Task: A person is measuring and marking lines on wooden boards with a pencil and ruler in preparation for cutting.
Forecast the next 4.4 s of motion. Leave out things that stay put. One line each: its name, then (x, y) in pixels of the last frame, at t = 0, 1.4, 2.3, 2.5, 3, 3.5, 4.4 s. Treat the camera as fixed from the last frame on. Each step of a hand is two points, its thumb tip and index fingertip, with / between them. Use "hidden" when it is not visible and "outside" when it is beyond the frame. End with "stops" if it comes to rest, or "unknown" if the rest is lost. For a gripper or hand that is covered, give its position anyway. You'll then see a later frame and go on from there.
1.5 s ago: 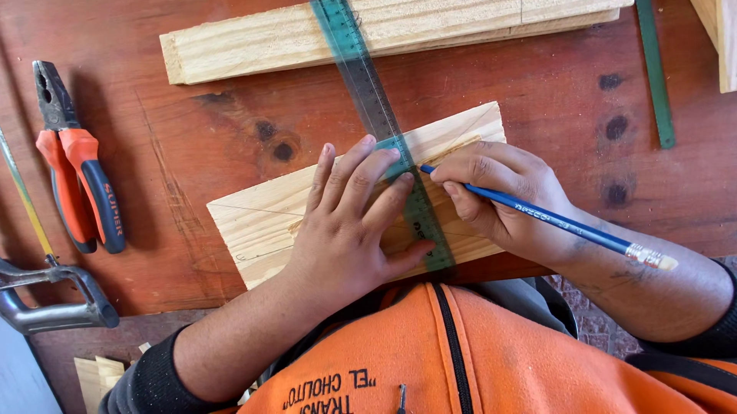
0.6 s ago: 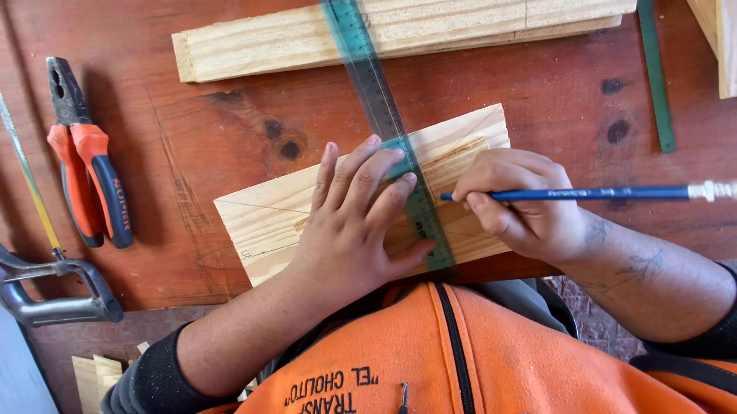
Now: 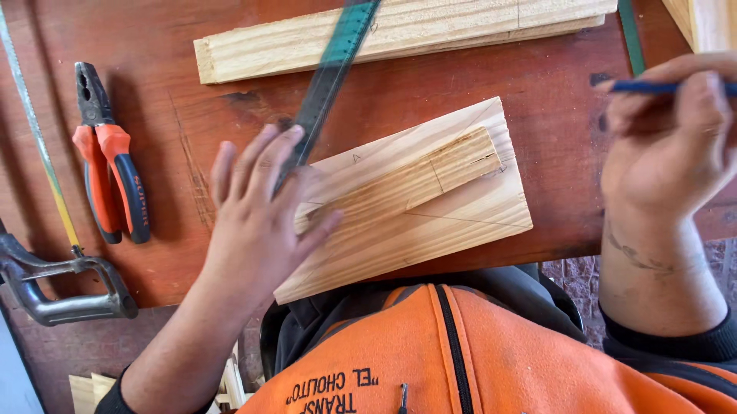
blue pencil: (679, 87) (567, 221) (569, 224) (568, 238) (444, 273) (456, 273) (501, 181)
short pine slat: (397, 190) (402, 213) (402, 212) (406, 201) (403, 187) (404, 185) (408, 146)
left hand: (340, 208)/(313, 177) (342, 229)/(331, 198) (344, 230)/(330, 200) (349, 236)/(327, 203) (350, 241)/(326, 207) (352, 239)/(326, 208) (315, 155)/(285, 105)
right hand: (689, 80)/(652, 85) (471, 197)/(461, 201) (470, 195)/(462, 199) (472, 204)/(462, 206) (377, 223)/(375, 219) (383, 220)/(379, 219) (449, 162)/(468, 137)

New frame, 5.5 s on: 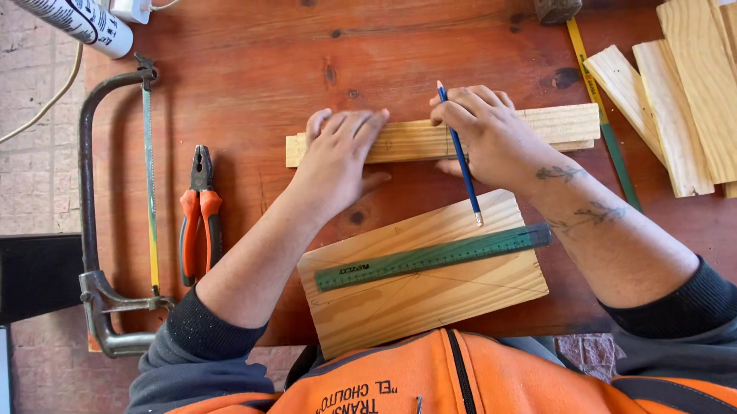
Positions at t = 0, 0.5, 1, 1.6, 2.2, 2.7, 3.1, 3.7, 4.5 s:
blue pencil: (459, 153) (460, 137) (447, 119) (668, 168) outside outside (621, 291) (500, 310) (412, 303)
teal transparent ruler: (433, 256) (433, 256) (433, 256) (440, 255) (439, 264) (456, 239) (453, 239) (457, 228) (482, 221)
short pine slat: (401, 140) (398, 122) (381, 107) stops
short pine slat with dark knot: (674, 118) (674, 118) (674, 118) (683, 90) (703, 111) (597, 169) (485, 222) (303, 267) (281, 288)
stack of long pine slats: (443, 136) (427, 121) (407, 107) (399, 105) stops
wide pine board with pencil lines: (421, 274) (421, 274) (421, 274) (421, 274) (421, 273) (432, 247) (436, 240) stops
left hand: (384, 181)/(384, 120) (365, 154)/(369, 109) (361, 144)/(353, 89) (462, 288)/(467, 241) (453, 328)/(439, 270) (438, 309)/(442, 246) (459, 250)/(458, 223) (296, 255)/(265, 209) (279, 288)/(290, 260)
right hand: (442, 169)/(439, 122) (445, 146)/(442, 101) (427, 131)/(431, 87) (653, 148)/(670, 120) outside (650, 190)/(665, 179) (548, 236)/(552, 230) (454, 275)/(452, 263) (388, 309)/(377, 271)

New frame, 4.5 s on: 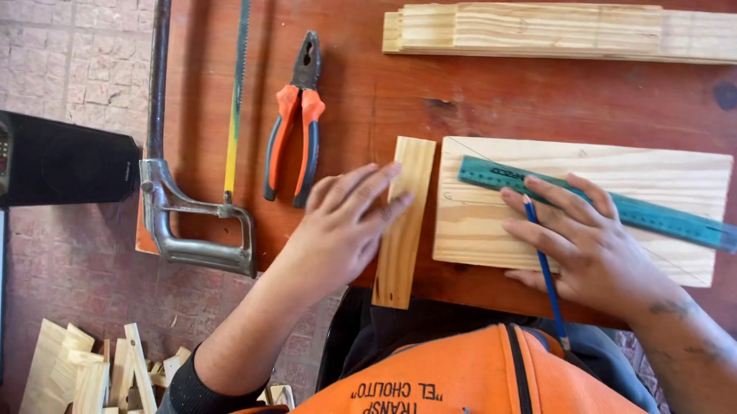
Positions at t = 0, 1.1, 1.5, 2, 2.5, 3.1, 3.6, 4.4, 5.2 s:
blue pencil: (547, 273) (545, 267) (557, 266) (523, 308) (488, 313) (491, 315) (649, 228) (716, 312) outside
teal transparent ruler: (599, 204) (599, 204) (599, 204) (599, 204) (599, 204) (599, 204) (574, 199) (610, 245) (600, 219)
short pine slat with dark knot: (403, 223) (392, 216) (402, 214) (409, 210) (406, 207) (406, 207) (409, 217) (564, 228) (622, 246)
left hand: (380, 224)/(409, 192) (398, 241)/(410, 198) (401, 238)/(415, 195) (408, 253)/(419, 196) (412, 262)/(417, 193) (412, 261)/(418, 194) (408, 314)/(413, 288) (405, 233)/(416, 246) (619, 155)/(639, 140)
right hand: (505, 273)/(509, 228) (501, 272)/(511, 224) (511, 244)/(496, 213) (457, 270)/(444, 270) (455, 291)/(452, 281) (452, 290)/(449, 281) (602, 221)/(603, 187) (694, 296)/(693, 287) (713, 301)/(727, 292)

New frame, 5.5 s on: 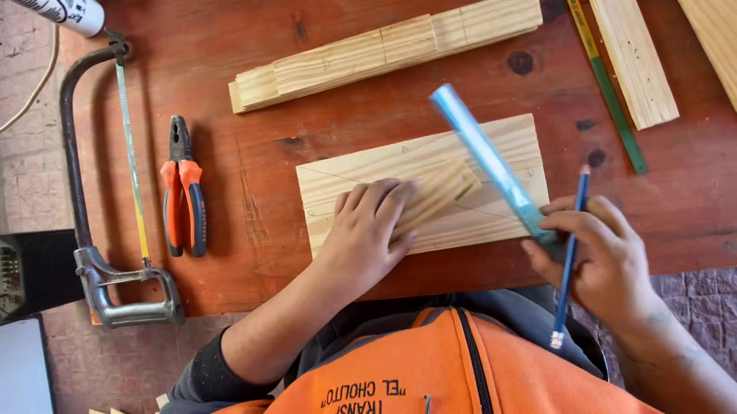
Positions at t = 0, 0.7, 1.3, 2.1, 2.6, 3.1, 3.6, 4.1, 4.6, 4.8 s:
blue pencil: (570, 258) (559, 233) (553, 157) (552, 153) (553, 154) (547, 150) (545, 166) (600, 146) (500, 194) (483, 192)
teal transparent ruler: (497, 170) (432, 199) (443, 190) (437, 184) (438, 183) (438, 182) (439, 182) (421, 167) (285, 152) (280, 155)
short pine slat with dark knot: (420, 205) (428, 192) (431, 195) (430, 194) (429, 195) (429, 195) (430, 194) (429, 189) stops
left hand: (412, 236)/(414, 191) (444, 222)/(440, 174) (463, 227)/(435, 176) (458, 232)/(435, 176) (458, 231)/(436, 174) (457, 232)/(437, 174) (458, 231)/(436, 174) (424, 213)/(443, 176) (289, 196)/(306, 172) (366, 233)/(350, 190)
right hand: (525, 245)/(541, 224) (493, 201)/(475, 182) (476, 158)/(466, 164) (472, 158)/(463, 161) (473, 159)/(464, 162) (470, 172)/(463, 184) (468, 166)/(461, 172) (529, 147)/(511, 159) (429, 196)/(427, 198) (419, 191)/(419, 196)

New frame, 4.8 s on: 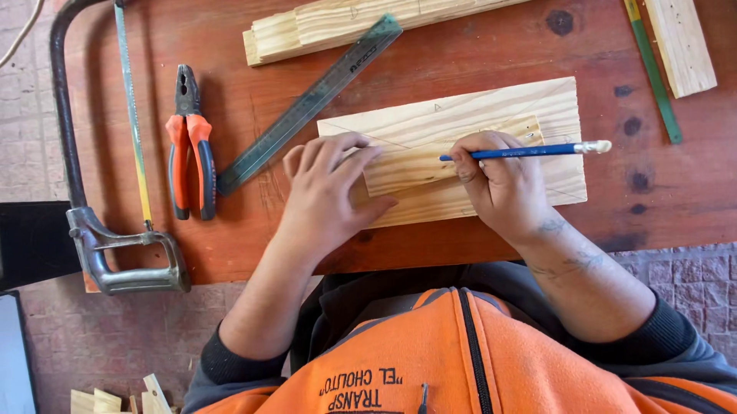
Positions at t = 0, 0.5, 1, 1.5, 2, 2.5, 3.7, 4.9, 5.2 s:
blue pencil: (525, 152) (523, 142) (512, 151) (523, 171) (569, 123) (553, 7) (450, 6) (534, 49) (514, 55)
teal transparent ruler: (309, 105) (309, 105) (309, 105) (309, 105) (305, 106) (375, 91) (431, 75) stops
short pine slat with dark knot: (451, 155) (454, 157) (452, 156) (450, 162) (480, 110) (449, 8) (397, 25) (408, 18) (405, 1)
left hand: (393, 197)/(379, 149) (400, 194)/(385, 155) (398, 192)/(383, 155) (393, 194)/(385, 160) (335, 112)/(307, 69) (395, 98)/(397, 62) (367, 59)/(366, 0) (367, 41)/outside (364, 34)/outside
right hand: (456, 150)/(454, 157) (457, 149)/(454, 161) (448, 154)/(447, 161) (479, 174)/(493, 141) (525, 125)/(549, 96) (512, 25)/outside (446, 38)/outside (536, 74)/(560, 64) (512, 70)/(529, 49)

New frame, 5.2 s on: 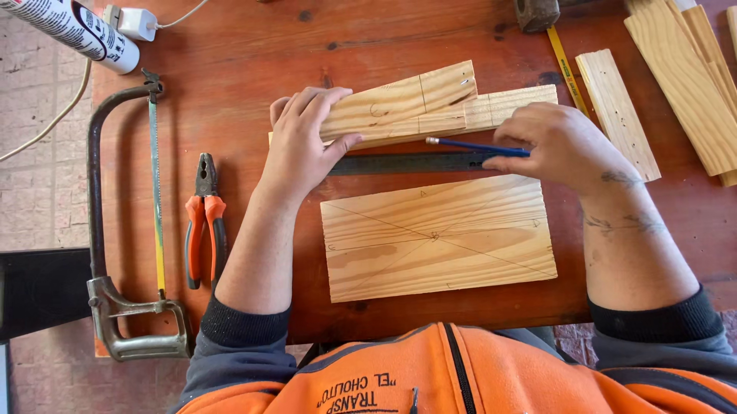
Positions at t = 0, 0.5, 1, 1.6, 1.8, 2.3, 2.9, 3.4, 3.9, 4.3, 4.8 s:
short pine slat with dark knot: (397, 102) (441, 211) (457, 238) (456, 249) (443, 254) (453, 253) (482, 256) stops
yellow and green hacksaw blade: (577, 98) (577, 98) (617, 137) (659, 163) (656, 194) (576, 305) (557, 309) (542, 297) (534, 290) (529, 283) (538, 280)
left hand: (363, 136)/(350, 94) (408, 237)/(401, 198) (425, 265)/(419, 225) (424, 278)/(417, 240) (413, 287)/(403, 251) (444, 280)/(439, 243) (478, 283)/(476, 240) (491, 276)/(489, 239) stops
right hand: (488, 163)/(501, 145) (567, 150)/(567, 151) (619, 190)/(628, 179) (651, 208)/(651, 201) (636, 232)/(660, 218) (559, 321)/(537, 303) (544, 332)/(537, 283) (536, 338)/(524, 287) (532, 338)/(520, 287) (528, 334)/(517, 286) (534, 328)/(526, 282)

